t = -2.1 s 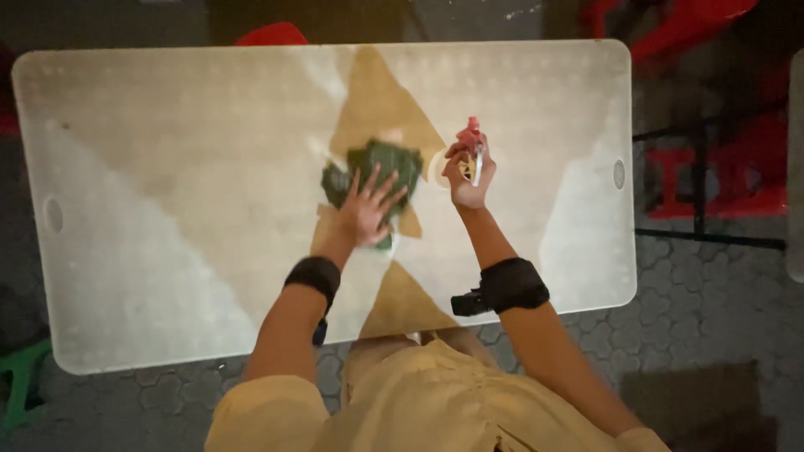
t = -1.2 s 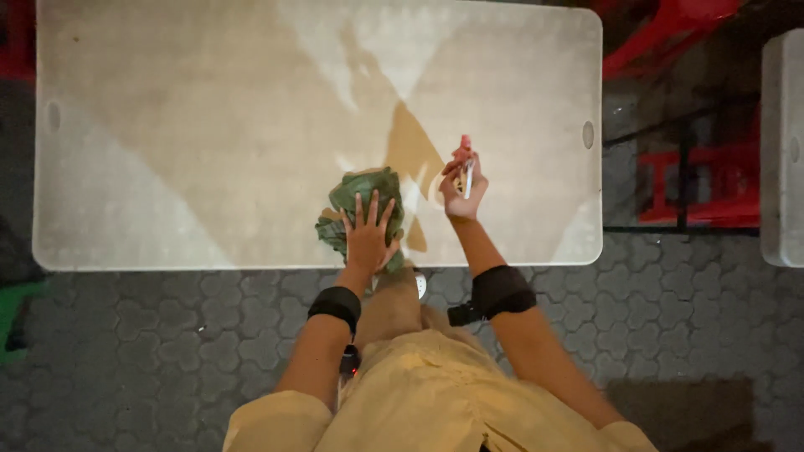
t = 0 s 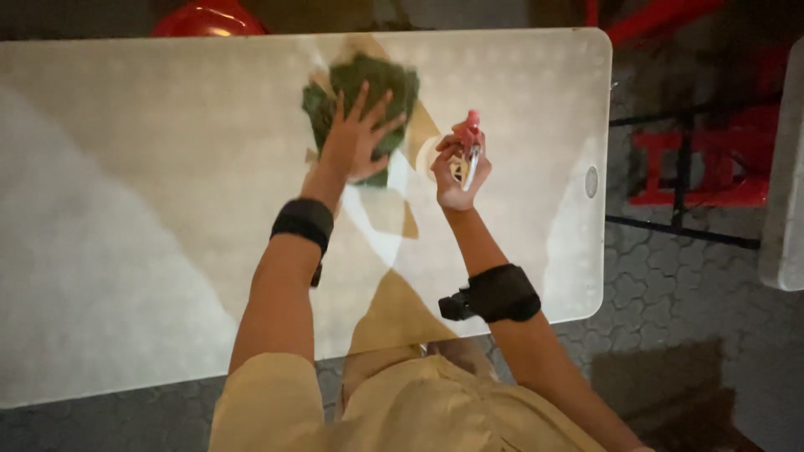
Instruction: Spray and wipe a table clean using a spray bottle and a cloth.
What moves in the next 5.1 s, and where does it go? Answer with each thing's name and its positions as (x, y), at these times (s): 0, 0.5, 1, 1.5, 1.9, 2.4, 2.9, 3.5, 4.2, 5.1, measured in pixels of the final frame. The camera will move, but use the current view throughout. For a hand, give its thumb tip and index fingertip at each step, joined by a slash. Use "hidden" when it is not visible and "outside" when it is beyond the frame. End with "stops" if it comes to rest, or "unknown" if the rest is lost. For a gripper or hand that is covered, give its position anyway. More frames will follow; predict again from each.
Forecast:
green cloth: (359, 113) (395, 277) (391, 288) (383, 193) (385, 91) (406, 155) (410, 282) (391, 279) (356, 114) (445, 262)
spray bottle with pink nozzle: (459, 153) (478, 217) (513, 267) (504, 225) (504, 180) (509, 180) (542, 282) (588, 354) (561, 200) (575, 193)
left hand: (387, 159)/(404, 113) (419, 316)/(433, 280) (426, 303)/(425, 275) (428, 203)/(407, 164) (428, 102)/(415, 56) (431, 191)/(450, 150) (440, 304)/(446, 275) (422, 275)/(397, 252) (397, 111)/(353, 82) (457, 291)/(476, 254)
right hand: (444, 157)/(452, 132) (468, 217)/(472, 198) (494, 269)/(507, 250) (495, 223)/(501, 206) (485, 175)/(502, 155) (492, 180)/(509, 157) (539, 283)/(529, 263) (574, 342)/(571, 341) (554, 188)/(547, 186) (567, 196)/(564, 177)

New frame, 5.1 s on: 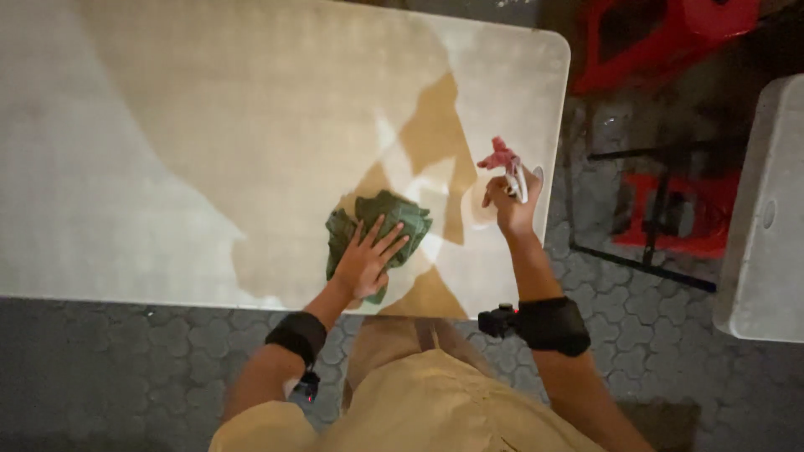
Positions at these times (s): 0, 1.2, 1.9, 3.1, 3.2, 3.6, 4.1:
green cloth: (376, 239) (376, 52) (411, 249) (417, 76) (423, 58) (439, 113) (434, 259)
spray bottle with pink nozzle: (500, 182) (497, 166) (508, 162) (555, 177) (563, 168) (564, 158) (561, 220)
left hand: (384, 272)/(407, 236) (417, 68)/(407, 17) (411, 285)/(441, 255) (456, 87)/(430, 45) (461, 74)/(448, 28) (454, 154)/(478, 114) (447, 296)/(467, 265)
right hand: (493, 184)/(492, 165) (495, 152)/(501, 139) (495, 163)/(502, 144) (546, 169)/(558, 157) (553, 162)/(568, 145) (554, 156)/(568, 136) (555, 226)/(553, 194)

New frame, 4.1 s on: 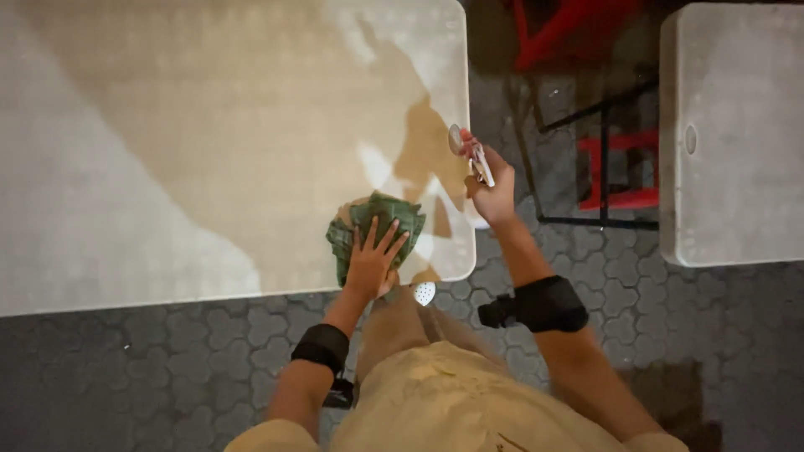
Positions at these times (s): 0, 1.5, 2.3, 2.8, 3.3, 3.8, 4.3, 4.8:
green cloth: (374, 234) (337, 30) (410, 230) (381, 184) (391, 39) (431, 101) (446, 231) (460, 243)
spray bottle with pink nozzle: (477, 169) (486, 125) (479, 151) (493, 192) (494, 160) (491, 156) (529, 240) (430, 269)
left hand: (394, 269)/(406, 234) (372, 47)/outside (423, 271)/(437, 229) (422, 195)/(394, 157) (428, 51)/(413, 4) (440, 143)/(465, 109) (465, 271)/(481, 238) (452, 280)/(437, 243)
right hand: (473, 176)/(464, 144) (479, 123)/(479, 104) (470, 154)/(478, 123) (483, 190)/(486, 174) (488, 156)/(487, 155) (484, 157)/(489, 150) (532, 235)/(530, 218) (422, 287)/(431, 255)

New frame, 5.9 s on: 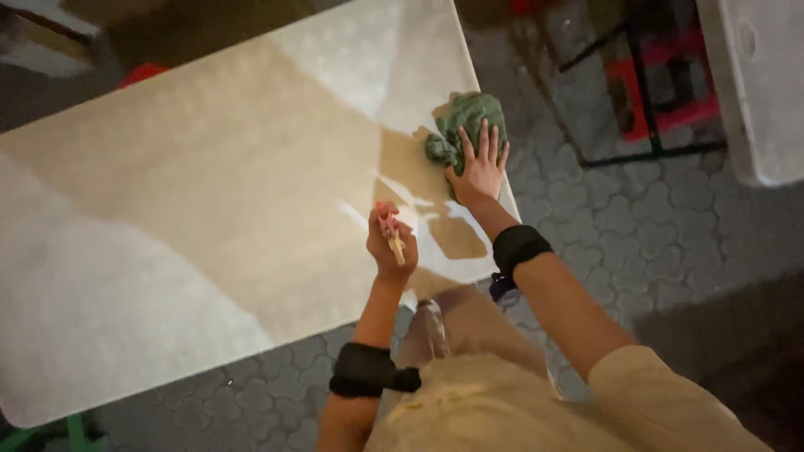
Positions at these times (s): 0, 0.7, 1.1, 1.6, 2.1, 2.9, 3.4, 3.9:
green cloth: (467, 136) (418, 22) (442, 142) (456, 221) (425, 111) (410, 28) (406, 21) (403, 25)
spray bottle with pink nozzle: (392, 232) (381, 181) (379, 226) (369, 286) (366, 246) (369, 183) (369, 176) (365, 164)
left hand: (397, 221)/(386, 206) (372, 168)/(376, 162) (384, 220)/(369, 203) (378, 283)/(361, 267) (374, 237)/(358, 224) (348, 169)/(360, 165) (377, 169)/(362, 153) (356, 152)/(356, 145)
right hand: (448, 170)/(465, 127) (418, 52)/(411, 8) (447, 188)/(430, 153) (453, 264)/(441, 230) (418, 158)/(411, 118) (403, 72)/(395, 29) (398, 51)/(388, 7) (400, 46)/(398, 7)

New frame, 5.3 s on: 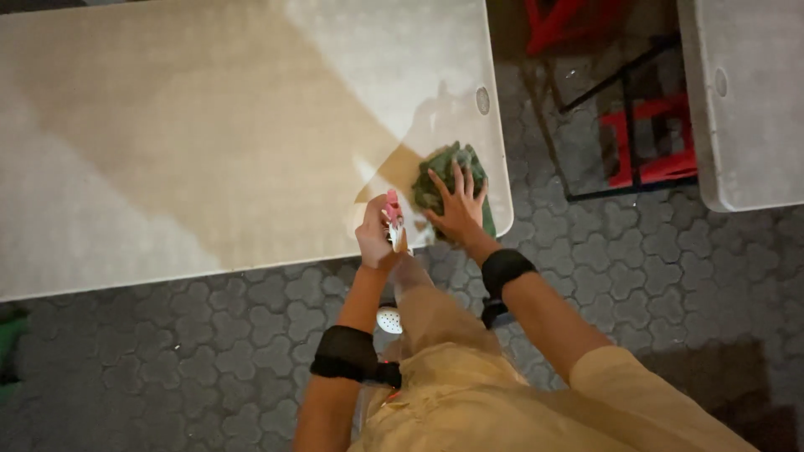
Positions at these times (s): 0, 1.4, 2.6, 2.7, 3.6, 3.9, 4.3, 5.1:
green cloth: (452, 183) (422, 110) (397, 77) (394, 52) (382, 99) (383, 177) (376, 195) (342, 26)
spray bottle with pink nozzle: (394, 222) (351, 158) (323, 149) (324, 133) (305, 136) (289, 177) (280, 194) (267, 97)
left hand: (401, 222)/(389, 198) (355, 157)/(354, 141) (330, 145)/(326, 126) (327, 123)/(323, 105) (310, 137)/(304, 117) (296, 179)/(286, 157) (284, 194)/(277, 175) (272, 98)/(262, 70)
right hand: (423, 215)/(431, 171) (407, 139)/(395, 104) (380, 101)/(372, 61) (374, 73)/(369, 35) (368, 126)/(354, 92) (368, 201)/(354, 167) (356, 216)/(348, 181) (324, 39)/(315, 0)

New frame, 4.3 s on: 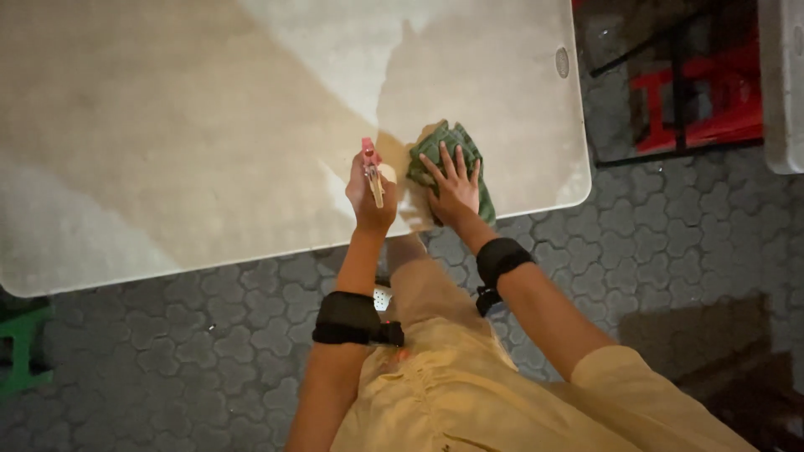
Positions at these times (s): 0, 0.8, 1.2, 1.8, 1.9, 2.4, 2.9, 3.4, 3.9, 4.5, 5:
green cloth: (450, 169) outside outside (414, 185) (409, 196) (395, 110) outside (368, 31) (369, 192) (352, 101) outside
spray bottle with pink nozzle: (374, 172) (352, 66) (345, 72) (328, 171) (325, 179) (322, 142) (305, 72) (295, 96) (263, 181) (266, 128) (268, 79)
left hand: (378, 171)/(372, 151) (354, 66)/(346, 35) (350, 73)/(343, 48) (339, 178)/(328, 153) (334, 183)/(327, 162) (326, 140)/(314, 112) (316, 73)/(308, 51) (299, 91)/(290, 71) (271, 183)/(259, 157) (271, 123)/(263, 106) (280, 79)/(263, 53)
right hand: (428, 192)/(422, 155) outside (387, 17)/outside (392, 213)/(381, 178) (389, 223)/(380, 190) (372, 130)/(362, 93) (344, 1)/outside (350, 65)/(335, 21) (351, 218)/(337, 185) (330, 129)/(322, 88) (300, 3)/outside

